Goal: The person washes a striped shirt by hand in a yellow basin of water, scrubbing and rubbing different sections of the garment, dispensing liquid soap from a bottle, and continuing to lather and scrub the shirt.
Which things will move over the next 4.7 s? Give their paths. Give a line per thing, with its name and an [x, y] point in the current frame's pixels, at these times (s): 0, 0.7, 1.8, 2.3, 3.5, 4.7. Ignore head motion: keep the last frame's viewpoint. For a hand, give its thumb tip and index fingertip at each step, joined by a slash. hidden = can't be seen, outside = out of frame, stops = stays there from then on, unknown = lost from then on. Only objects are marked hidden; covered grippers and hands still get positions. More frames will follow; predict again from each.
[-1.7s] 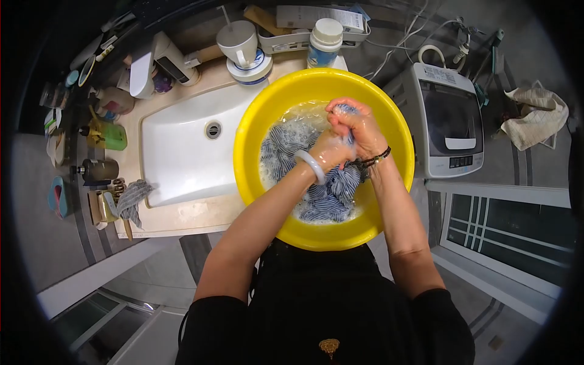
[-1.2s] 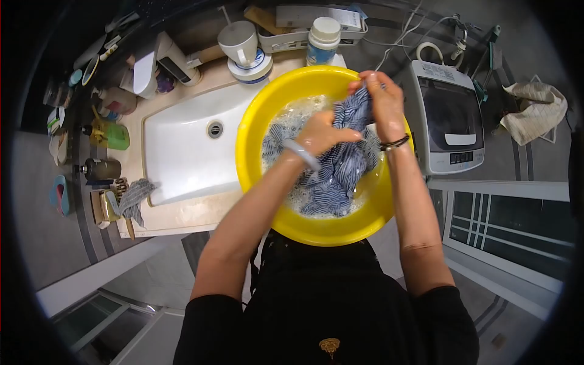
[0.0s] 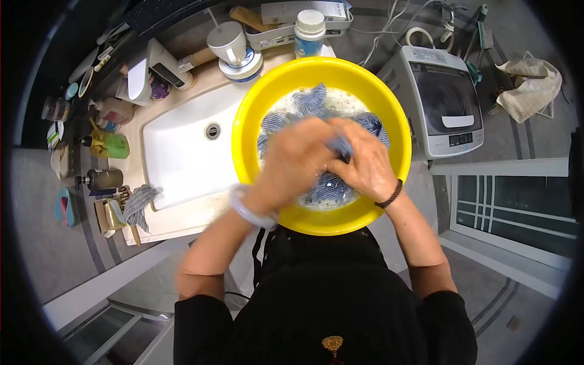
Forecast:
blue and white striped shirt: [327, 146] [340, 145] [337, 147] [326, 147] [335, 136] [323, 132]
left hand: [327, 150]/[336, 134] [404, 208]/[416, 185] [249, 117]/[259, 116] [236, 125]/[237, 120] [367, 206]/[377, 192] [252, 98]/[260, 97]
right hand: [336, 157]/[343, 131] [385, 172]/[372, 164] [399, 135]/[386, 127] [361, 135]/[350, 128] [364, 154]/[353, 149] [371, 130]/[360, 123]

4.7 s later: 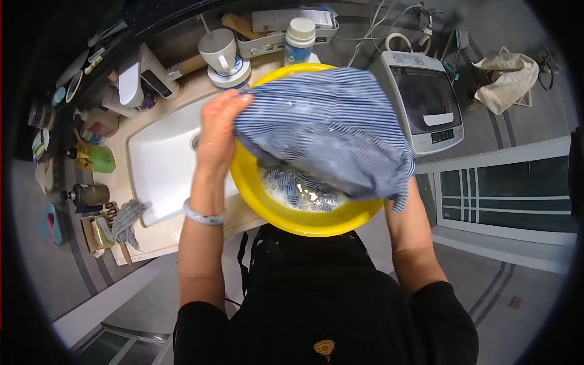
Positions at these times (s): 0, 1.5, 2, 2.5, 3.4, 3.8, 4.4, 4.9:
blue and white striped shirt: [324, 132] [322, 146] [323, 147] [306, 146] [287, 151] [287, 152] [329, 143] [335, 143]
left hand: [256, 99]/[263, 99] [326, 194]/[322, 190] [339, 192]/[346, 171] [61, 157]/[71, 148] [60, 151]/[63, 152] [65, 154]/[71, 144] [334, 120]/[326, 92] [335, 108]/[326, 77]
right hand: [367, 128]/[354, 124] [309, 156]/[306, 128] [326, 148]/[321, 121] [322, 113]/[311, 102] [286, 122]/[296, 105] [285, 120]/[294, 101] [316, 129]/[318, 107] [322, 141]/[326, 108]

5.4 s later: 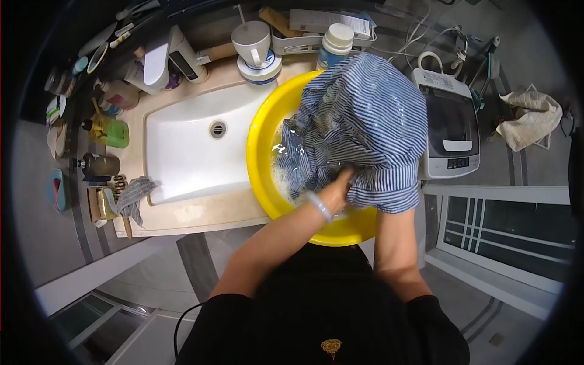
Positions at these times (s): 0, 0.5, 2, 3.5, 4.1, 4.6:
blue and white striped shirt: [356, 135] [345, 140] [341, 132] [337, 137] [349, 138] [342, 127]
left hand: [368, 158]/[367, 145] [343, 115]/[335, 96] [273, 116]/[293, 102] [348, 147]/[332, 119] [382, 108]/[364, 91] [300, 115]/[297, 105]
right hand: [357, 144]/[367, 117] [354, 126]/[359, 108] unknown

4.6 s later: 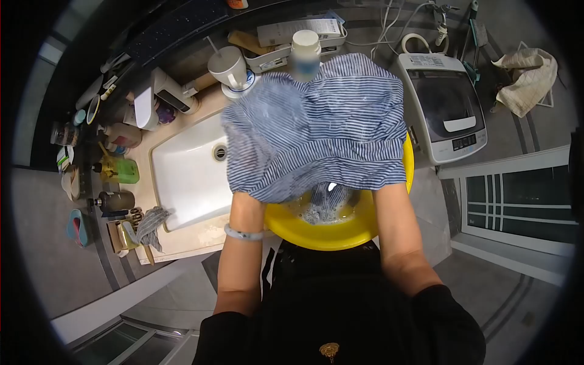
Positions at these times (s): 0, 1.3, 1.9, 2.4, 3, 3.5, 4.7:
blue and white striped shirt: [319, 132] [308, 158] [312, 163] [309, 162] [303, 170] [212, 197] [235, 172]
left hand: [275, 130]/[273, 120] [226, 185]/[252, 167] [204, 203]/[225, 187] [217, 192]/[241, 185] [241, 231]/[261, 235] [86, 167]/[95, 159] [87, 163]/[91, 165]

